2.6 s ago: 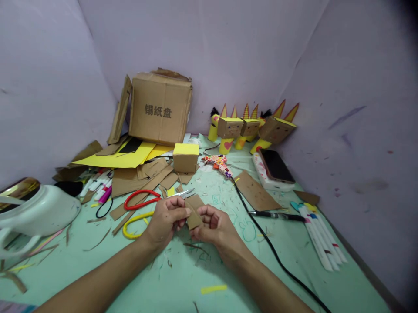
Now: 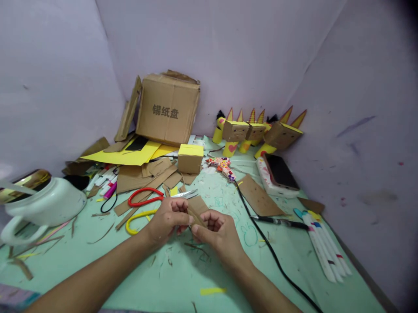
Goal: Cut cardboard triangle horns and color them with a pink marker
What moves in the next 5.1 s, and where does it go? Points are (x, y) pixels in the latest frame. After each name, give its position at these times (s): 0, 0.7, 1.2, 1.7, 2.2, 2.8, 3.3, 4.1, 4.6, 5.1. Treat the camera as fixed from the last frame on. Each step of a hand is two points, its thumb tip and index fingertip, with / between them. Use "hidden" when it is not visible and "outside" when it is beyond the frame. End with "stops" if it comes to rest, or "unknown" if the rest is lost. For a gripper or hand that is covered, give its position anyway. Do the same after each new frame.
small cardboard triangle: (195, 219) (217, 195) (229, 188) (236, 186) (214, 201) (210, 200) (202, 204) (200, 207) stops
left hand: (193, 220)/(191, 218) (191, 200)/(188, 199) (197, 215)/(198, 198) (195, 214)/(193, 198) (195, 203)/(193, 195) (195, 200)/(187, 199) (203, 209)/(205, 206) (204, 209)/(202, 208) (205, 217)/(203, 209) (206, 217)/(204, 208)
right hand: (190, 228)/(198, 227) (217, 200)/(219, 198) (232, 191)/(231, 187) (237, 187)/(237, 186) (218, 201)/(219, 204) (213, 203)/(214, 207) (207, 207)/(208, 209) (205, 204)/(204, 210) (203, 207)/(203, 211) (202, 210)/(202, 211)

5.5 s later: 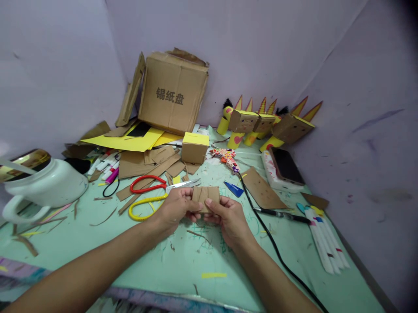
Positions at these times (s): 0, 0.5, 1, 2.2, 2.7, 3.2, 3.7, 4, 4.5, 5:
left hand: (207, 207)/(207, 199) (207, 201)/(206, 199) (203, 192)/(207, 201) (206, 201)/(205, 204) (206, 201)/(206, 204) (206, 202)/(206, 204) (206, 205)/(206, 206) (206, 203)/(201, 208) (203, 196)/(197, 209) (204, 208)/(196, 208)

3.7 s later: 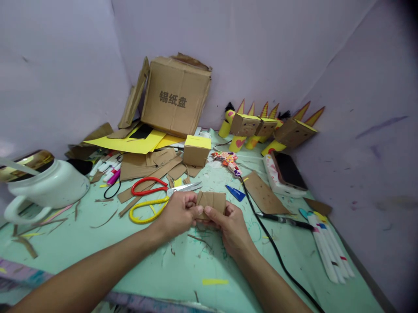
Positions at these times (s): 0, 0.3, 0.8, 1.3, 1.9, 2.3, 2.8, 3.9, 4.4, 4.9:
left hand: (208, 210)/(208, 210) (208, 207)/(203, 212) (205, 200)/(199, 213) (205, 212)/(198, 212) (202, 212)/(204, 213) (207, 216)/(207, 213) (205, 214)/(205, 214) (206, 220)/(207, 209) (207, 214)/(205, 216) (205, 214)/(200, 214)

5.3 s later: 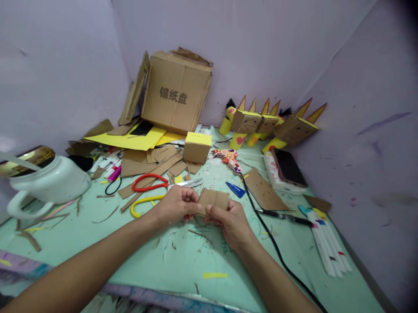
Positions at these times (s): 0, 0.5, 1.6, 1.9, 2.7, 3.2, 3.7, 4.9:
left hand: (204, 209)/(196, 207) (204, 209)/(197, 206) (203, 208)/(197, 207) (203, 207)/(198, 206) (203, 193)/(197, 206) (206, 210)/(199, 209) (208, 212)/(206, 208) (212, 208)/(200, 214)

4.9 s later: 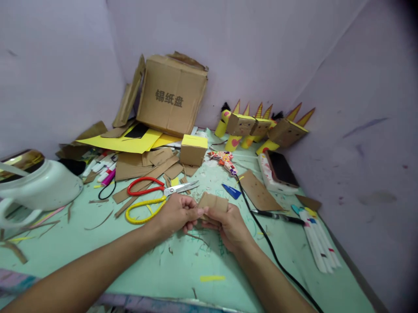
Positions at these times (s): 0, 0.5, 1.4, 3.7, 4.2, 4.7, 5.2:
small cardboard triangle: (207, 204) (208, 206) (208, 206) (246, 194) (248, 191) (237, 193) (212, 203)
rectangular cardboard piece: (213, 205) (214, 209) (214, 208) (254, 195) (257, 196) (244, 196) (218, 205)
scissors with red and yellow handles: (163, 194) (163, 194) (163, 194) (189, 206) (181, 198) (175, 191) (164, 192)
left hand: (209, 211)/(197, 217) (207, 213)/(196, 217) (206, 215)/(196, 218) (188, 205)/(196, 198) unknown
right hand: (202, 208)/(202, 205) (203, 210)/(201, 206) (203, 210)/(201, 207) (249, 192)/(247, 186) (249, 194)/(247, 190) (238, 193)/(236, 189) (211, 204)/(209, 199)

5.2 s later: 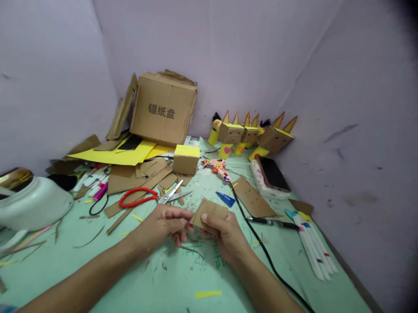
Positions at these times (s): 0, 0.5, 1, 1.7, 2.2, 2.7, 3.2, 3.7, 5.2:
small cardboard triangle: (204, 213) (202, 214) (200, 216) (199, 217) (199, 217) (199, 217) (201, 218) (210, 217) (239, 200)
rectangular cardboard piece: (210, 215) (208, 216) (206, 218) (204, 219) (204, 219) (205, 218) (207, 220) (214, 217) (244, 202)
scissors with red and yellow handles: (157, 203) (157, 203) (157, 203) (157, 203) (157, 203) (157, 203) (157, 203) (155, 206) (179, 211)
left hand: (188, 221)/(194, 218) (194, 223)/(194, 223) (198, 227)/(190, 227) (192, 227)/(187, 224) (191, 228)/(186, 223) (193, 229)/(188, 226) (195, 232)/(190, 230) (146, 210)/(157, 202) (158, 243)/(195, 208)
right hand: (203, 215)/(202, 209) (199, 217)/(199, 213) (195, 221)/(195, 222) (197, 227)/(192, 211) (195, 227)/(192, 211) (195, 222)/(193, 214) (196, 220)/(197, 219) (208, 214)/(208, 204) (241, 193)/(247, 186)

